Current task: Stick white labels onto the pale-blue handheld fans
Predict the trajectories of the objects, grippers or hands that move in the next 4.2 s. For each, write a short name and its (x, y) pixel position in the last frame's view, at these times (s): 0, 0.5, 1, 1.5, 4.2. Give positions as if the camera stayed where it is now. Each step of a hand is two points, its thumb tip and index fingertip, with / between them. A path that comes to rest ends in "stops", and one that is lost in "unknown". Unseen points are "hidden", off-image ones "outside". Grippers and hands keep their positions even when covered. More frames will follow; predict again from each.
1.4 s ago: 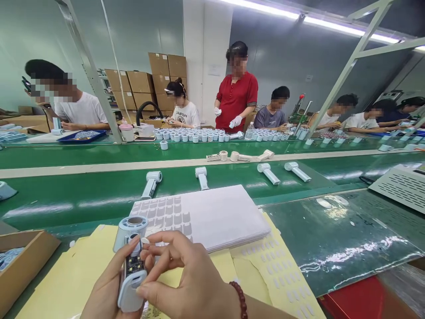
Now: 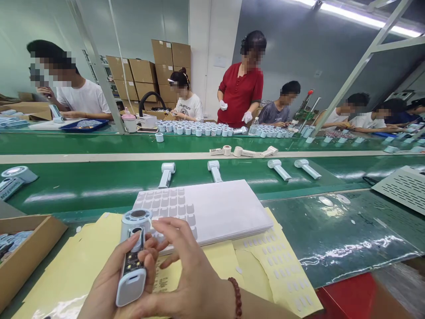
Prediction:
pale-blue handheld fan: (133, 255) (139, 252) (143, 250) (152, 232) (173, 173)
right hand: outside/(149, 227) (166, 281)/(162, 283) (150, 280)/(158, 276) (148, 267)/(155, 263) (136, 295)/(160, 221)

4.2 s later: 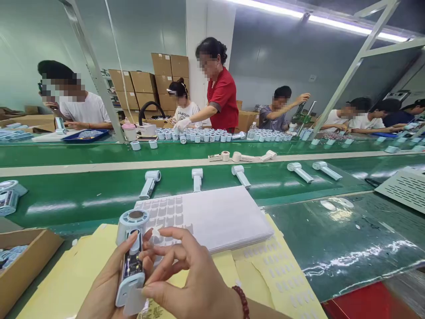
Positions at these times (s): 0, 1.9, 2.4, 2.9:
pale-blue handheld fan: hidden (133, 264) (138, 264) (143, 264)
right hand: (127, 315)/(155, 233) outside/(151, 233) (161, 313)/(162, 312) (137, 298)/(149, 296)

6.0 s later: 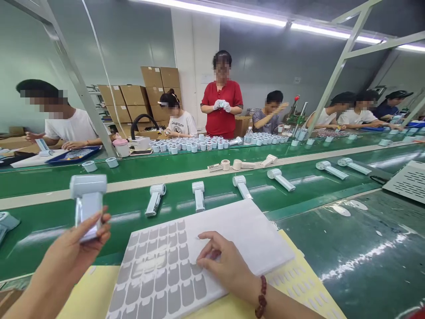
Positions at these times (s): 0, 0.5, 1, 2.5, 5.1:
pale-blue handheld fan: (88, 204) (96, 264) outside outside (137, 205)
grey-white label: (197, 268) outside outside outside hidden
right hand: (200, 262)/(197, 240) outside/(162, 304) outside/(140, 307) outside/(163, 301) unknown

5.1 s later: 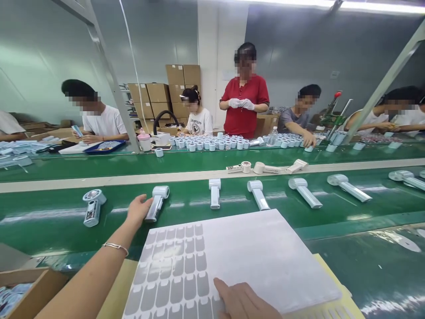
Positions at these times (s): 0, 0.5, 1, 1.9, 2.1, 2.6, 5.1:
pale-blue handheld fan: (157, 202) (170, 208) stops
pale-blue handheld fan: (94, 206) (99, 230) (106, 264) outside outside outside hidden
grey-white label: (218, 307) (218, 307) (217, 304) outside outside outside hidden

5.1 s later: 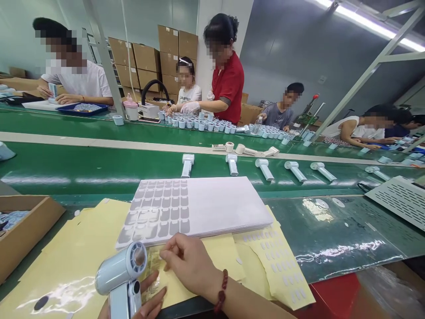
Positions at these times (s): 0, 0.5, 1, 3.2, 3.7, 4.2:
grey-white label: hidden hidden hidden (182, 188) (183, 184) (162, 236)
right hand: (160, 256)/(161, 258) (152, 275)/(162, 272) (157, 261)/(164, 260) (188, 188)/(181, 179) (180, 181)/(180, 176) (159, 226)/(167, 197)

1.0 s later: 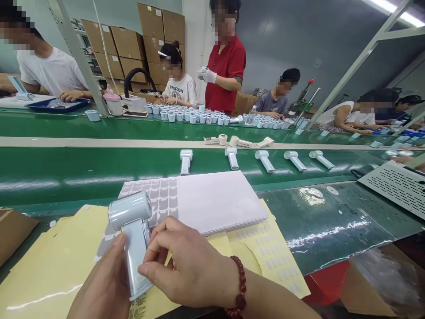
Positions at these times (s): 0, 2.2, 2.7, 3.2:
grey-white label: hidden (172, 188) (172, 184) (136, 254)
right hand: (137, 278)/(145, 276) (178, 187)/(170, 178) (169, 181)/(169, 175) (128, 246)/(146, 204)

